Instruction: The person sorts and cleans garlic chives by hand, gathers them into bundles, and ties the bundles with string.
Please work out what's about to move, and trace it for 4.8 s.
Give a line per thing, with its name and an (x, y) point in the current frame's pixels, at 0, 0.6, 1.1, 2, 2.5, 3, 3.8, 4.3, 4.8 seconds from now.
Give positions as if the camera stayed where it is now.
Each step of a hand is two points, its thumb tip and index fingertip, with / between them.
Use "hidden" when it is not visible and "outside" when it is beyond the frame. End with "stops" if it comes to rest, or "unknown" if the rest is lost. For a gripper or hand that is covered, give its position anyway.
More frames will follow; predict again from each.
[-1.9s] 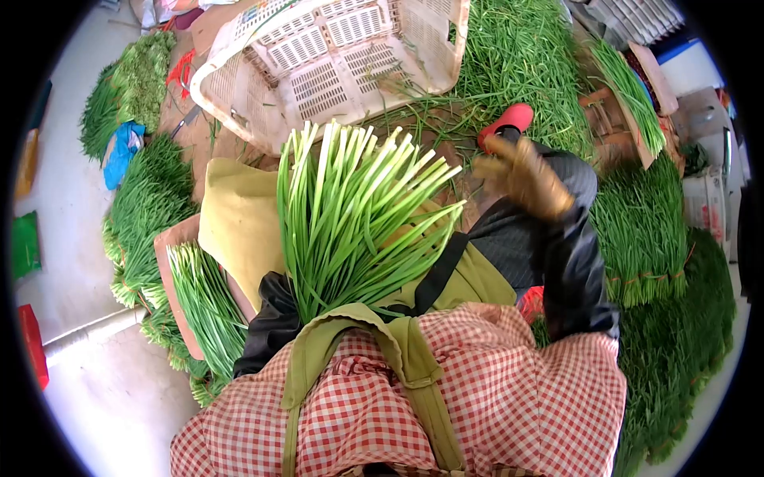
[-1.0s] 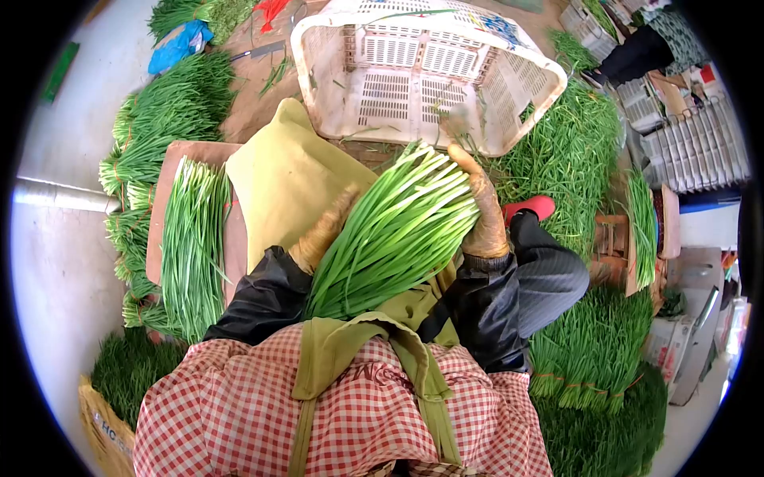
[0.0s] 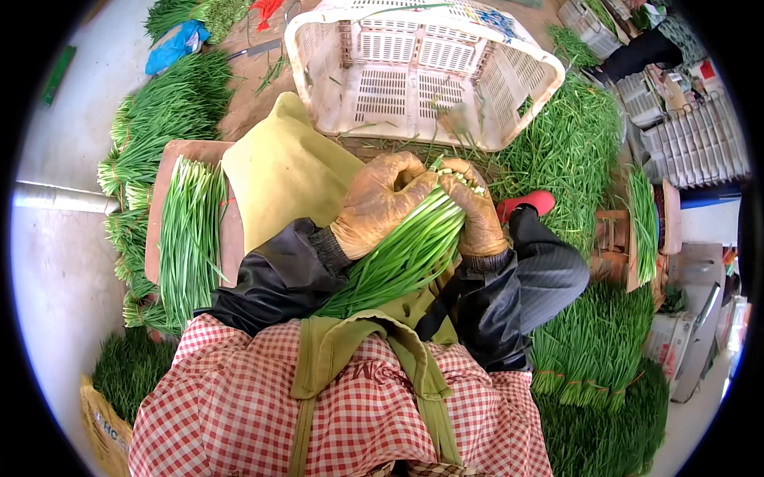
bunch of garlic chives: (400, 253) (403, 251) (396, 250) (405, 242) (422, 240) (419, 246) (410, 231) hidden outside
left hand: (431, 185)/(422, 180) (433, 175)/(433, 162) (429, 172)/(426, 174) (458, 137)/(439, 150) (472, 166)/(456, 168) (469, 173)/(473, 171) (457, 92)/(453, 102) outside/(508, 56) (392, 47)/(416, 53)
right hand: (451, 184)/(443, 161) (444, 180)/(442, 175) (444, 180)/(441, 174) (487, 187)/(480, 177) (474, 175)/(475, 160) (467, 180)/(465, 155) (475, 180)/(467, 170) outside (401, 50)/(397, 38)

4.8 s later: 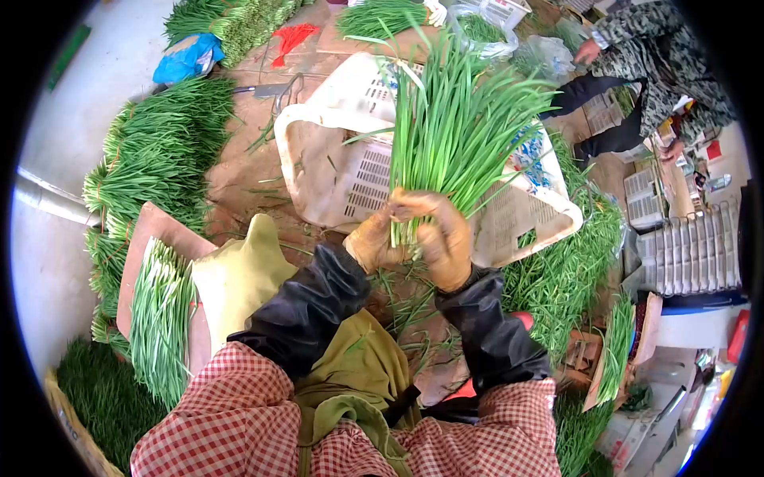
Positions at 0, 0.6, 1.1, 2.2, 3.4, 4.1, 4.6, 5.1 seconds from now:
bunch of garlic chives: (451, 141) (432, 135) (416, 156) (426, 172) (390, 159) (388, 141) (393, 159) (394, 158)
left hand: (392, 202)/(421, 202) (435, 237)/(446, 236) (426, 252)/(442, 246) (425, 235)/(438, 234) (373, 203)/(412, 204) (372, 199)/(414, 195) (383, 207)/(408, 219) (396, 209)/(428, 216)
right hand: (399, 236)/(399, 210) (446, 172)/(454, 167) (468, 204)/(477, 201) (531, 302)/(507, 287) (397, 203)/(414, 193) (387, 193)/(406, 193) (360, 237)/(361, 232) (438, 162)/(450, 139)

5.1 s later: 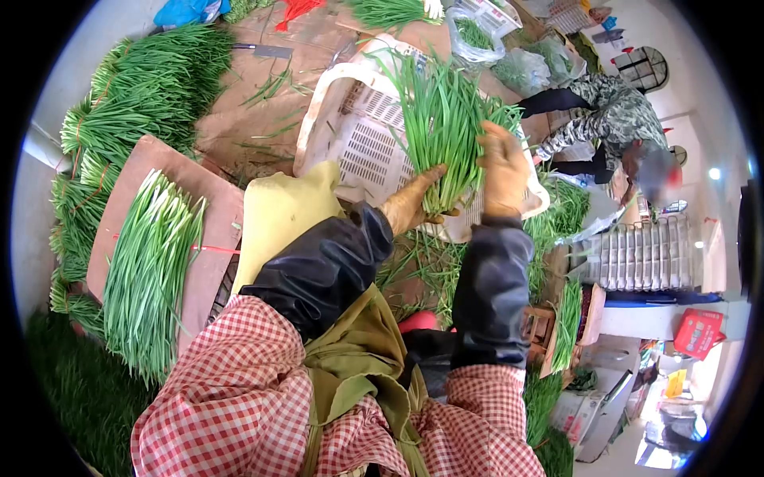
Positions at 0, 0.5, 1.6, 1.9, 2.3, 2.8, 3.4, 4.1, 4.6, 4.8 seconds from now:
bunch of garlic chives: (445, 129) (453, 123) (464, 137) (461, 138) (460, 137) (464, 141) (459, 139) (457, 134) (467, 138) (460, 138)
left hand: (445, 167)/(460, 177) (430, 163)/(451, 171) (455, 173)/(457, 178) (450, 176)/(454, 178) (452, 170)/(458, 177) (458, 170)/(469, 182) (456, 181)/(457, 182) (455, 196)/(456, 175) (454, 170)/(456, 168) (453, 167)/(454, 170)
right hand: (489, 138)/(493, 125) (424, 169)/(430, 163) (436, 198)/(448, 200) (466, 188)/(481, 190) (472, 180)/(475, 183) (421, 232)/(429, 227) (490, 170)/(485, 178) (462, 170)/(457, 169) (443, 209)/(441, 210) (419, 271)/(415, 271)

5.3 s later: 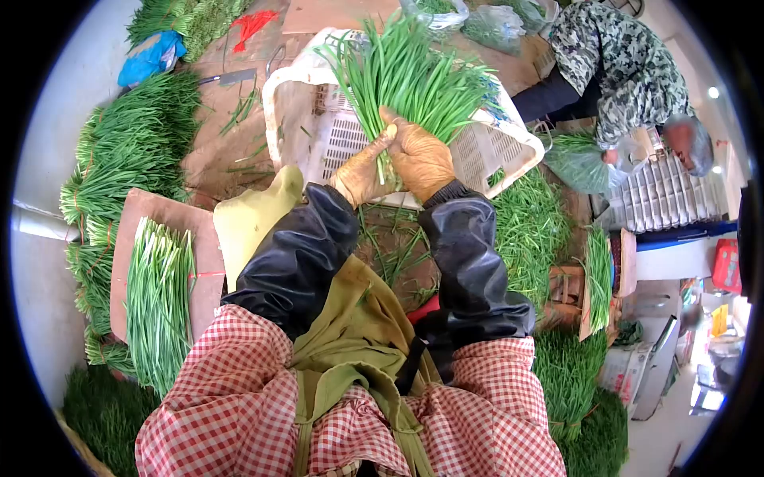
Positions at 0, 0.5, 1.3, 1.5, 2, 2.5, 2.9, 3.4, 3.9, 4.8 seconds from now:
left hand: (390, 129)/(411, 135) (402, 140)/(415, 138) (398, 143)/(411, 142) (397, 142)/(413, 141) (398, 145)/(411, 142) (401, 145)/(417, 146) (403, 140)/(429, 142) (411, 148)/(418, 149) (405, 142)/(425, 143) (405, 142)/(423, 143)
right hand: (395, 142)/(388, 115) (414, 159)/(411, 135) (417, 165)/(420, 146) (418, 156)/(423, 142) (427, 135)/(445, 142) (398, 165)/(402, 167) (501, 133)/(484, 126) (422, 167)/(430, 164) (445, 151)/(449, 146) (370, 149)/(370, 143)

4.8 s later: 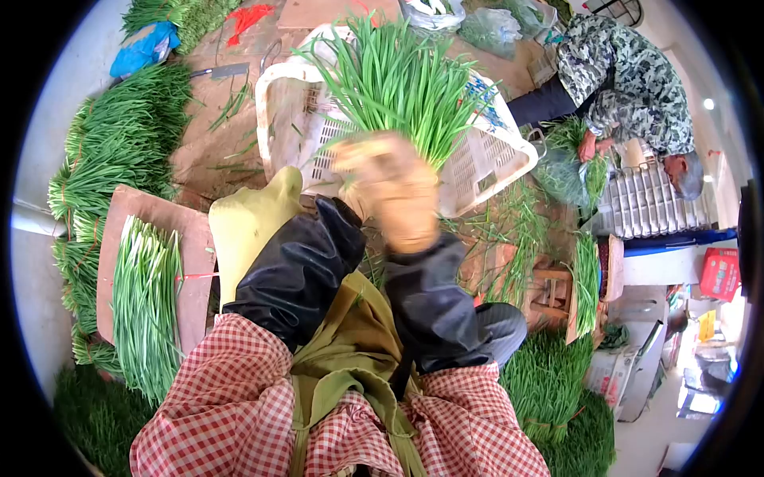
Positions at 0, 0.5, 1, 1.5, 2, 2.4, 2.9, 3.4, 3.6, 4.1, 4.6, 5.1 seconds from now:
bunch of garlic chives: (406, 98) (405, 109) (412, 110) (430, 154) (417, 125) (418, 115) (409, 118) (410, 116) (410, 117) (411, 117) (407, 117) (417, 118)
left hand: (404, 147)/(421, 148) (406, 150)/(421, 152) (416, 181)/(427, 181) (401, 239)/(406, 235) (411, 187)/(419, 187) (406, 192)/(413, 188) (403, 190)/(413, 187) (400, 187)/(411, 188) (403, 188)/(416, 186) (407, 190)/(417, 188) (408, 188)/(416, 188) (424, 185)/(430, 186)
right hand: (373, 156)/(373, 149) (433, 170)/(438, 157) (458, 186)/(454, 183) (432, 200)/(435, 177) (430, 218)/(422, 205) (433, 201)/(426, 195) (431, 155)/(442, 151) (434, 143)/(440, 142) (443, 145)/(440, 144) (443, 159)/(450, 153) (442, 146)/(439, 145) (384, 289)/(374, 290)

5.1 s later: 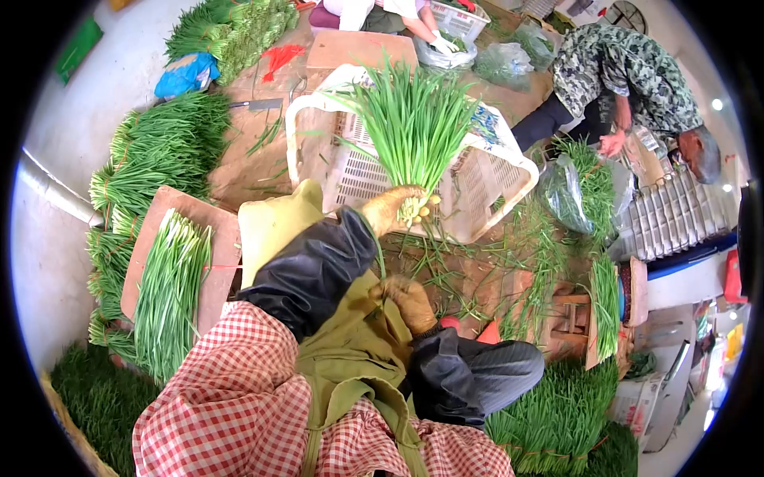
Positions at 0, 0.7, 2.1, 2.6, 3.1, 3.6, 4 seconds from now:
bunch of garlic chives: (413, 134) (249, 266) (270, 320) (256, 310) (164, 359) (211, 385) (161, 358)
left hand: (421, 189)/(428, 192) (181, 287)/(191, 248) (184, 297)/(189, 269) (277, 361)/(252, 286) (162, 335)/(153, 279) (198, 392)/(230, 353) (143, 339)/(179, 335)
right hand: (387, 285)/(380, 288) (380, 295)/(386, 296) (231, 334)/(216, 276) (237, 315)/(235, 270) (116, 344)/(125, 280) (202, 319)/(191, 286) (149, 262)/(150, 251)

